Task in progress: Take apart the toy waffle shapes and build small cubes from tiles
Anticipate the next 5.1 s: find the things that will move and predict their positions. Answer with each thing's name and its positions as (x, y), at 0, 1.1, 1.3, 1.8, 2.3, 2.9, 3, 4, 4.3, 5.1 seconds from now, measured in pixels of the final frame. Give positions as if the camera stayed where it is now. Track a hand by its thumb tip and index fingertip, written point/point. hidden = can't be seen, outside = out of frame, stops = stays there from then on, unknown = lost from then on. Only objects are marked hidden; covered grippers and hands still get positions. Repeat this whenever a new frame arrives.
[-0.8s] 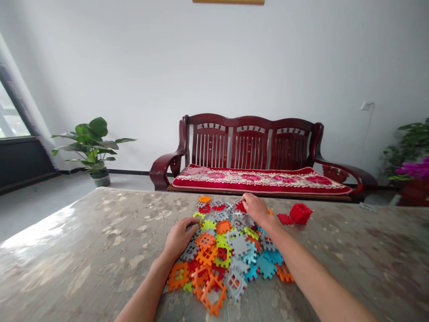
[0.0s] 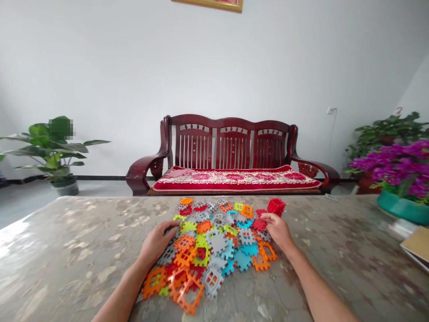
red waffle tile: (259, 224) (262, 210) stops
right hand: (267, 226)/(260, 219) (262, 213)/(263, 213) (261, 213)/(263, 214) (260, 215)/(262, 215) (261, 216)/(262, 216) (241, 220)/(238, 221) (237, 222)/(234, 221) (234, 223)/(230, 215) (235, 224)/(225, 218) (232, 227)/(228, 215)

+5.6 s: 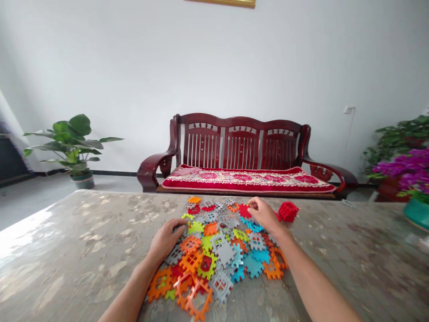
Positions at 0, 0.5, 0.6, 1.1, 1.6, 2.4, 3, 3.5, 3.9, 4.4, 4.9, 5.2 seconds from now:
red waffle tile: (245, 211) (262, 217) (260, 218) (257, 218) (253, 216) (253, 216) (259, 209) (274, 215) (273, 216) (273, 215) stops
right hand: (250, 210)/(248, 206) (262, 224)/(263, 215) (261, 226)/(261, 215) (260, 226)/(260, 214) (259, 227)/(258, 213) (252, 223)/(253, 213) (260, 214)/(263, 206) (274, 215)/(280, 211) (273, 217)/(279, 213) (274, 215)/(275, 214) (270, 216)/(268, 218) (269, 216)/(266, 219)

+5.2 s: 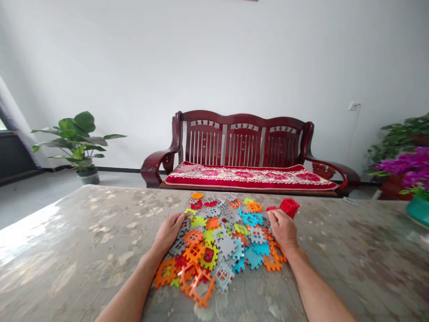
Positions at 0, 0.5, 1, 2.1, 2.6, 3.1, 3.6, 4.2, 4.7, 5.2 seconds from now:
gray waffle tile: (257, 234) (257, 234) (257, 234) (257, 234) (257, 234) (257, 234) (257, 234) (257, 234) (257, 234) (277, 232)
right hand: (270, 212)/(267, 215) (273, 211)/(269, 215) (278, 194)/(269, 196) (227, 201)/(227, 204) (231, 220)/(228, 209) (224, 247)/(222, 223) (232, 228)/(228, 219) (259, 227)/(253, 218) (292, 230)/(286, 222) (275, 235)/(274, 221)

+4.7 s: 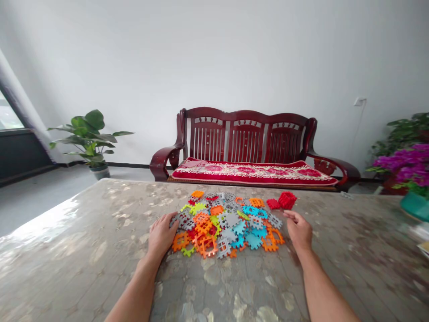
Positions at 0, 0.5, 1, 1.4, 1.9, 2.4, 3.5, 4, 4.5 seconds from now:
gray waffle tile: (275, 221) (275, 220) (283, 218) (286, 217) (292, 214) (293, 215) (295, 215) (295, 216) (290, 215)
right hand: (289, 219)/(283, 212) (273, 223)/(273, 212) (282, 219)/(284, 212) (285, 218)/(287, 213) (289, 215)/(295, 209) (291, 216)/(296, 210) (292, 217)/(299, 210) (293, 217)/(298, 211) (283, 212)/(281, 208)

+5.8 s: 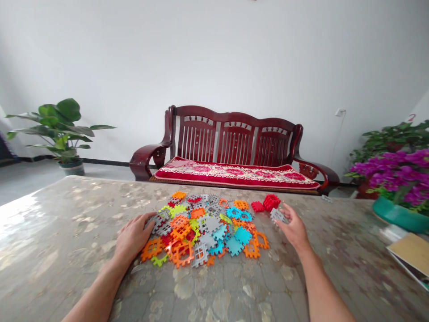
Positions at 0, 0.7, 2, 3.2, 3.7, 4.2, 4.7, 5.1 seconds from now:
gray waffle tile: (279, 216) (278, 219) (276, 217) (272, 213) (272, 212) (266, 218) (261, 214) (259, 212)
right hand: (276, 218)/(283, 203) (274, 219)/(288, 211) (276, 220)/(282, 210) (272, 214)/(276, 207) (271, 213)/(276, 206) (266, 222)/(270, 211) (261, 216)/(264, 207) (259, 214)/(262, 206)

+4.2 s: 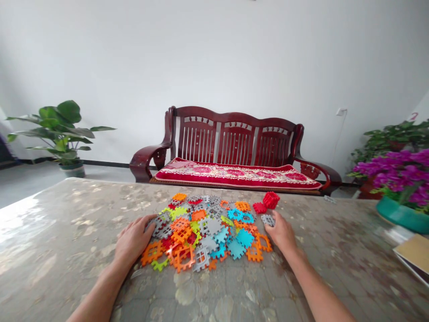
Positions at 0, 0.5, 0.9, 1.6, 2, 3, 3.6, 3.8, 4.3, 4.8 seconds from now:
gray waffle tile: (268, 219) (263, 215) (261, 213) (274, 214) (275, 214) (272, 216) (272, 216) (272, 216) (272, 216) hidden
gray window waffle tile: (201, 259) (201, 259) (201, 259) (201, 259) (201, 259) (201, 259) (201, 259) (202, 260) (223, 224) (264, 221)
right hand: (268, 223)/(271, 212) (262, 217)/(265, 208) (261, 216)/(263, 207) (274, 217)/(278, 208) (274, 215)/(276, 209) (221, 235)/(220, 223) (209, 256)/(205, 237) (203, 274)/(196, 252) (233, 221)/(228, 220) (268, 214)/(262, 210)

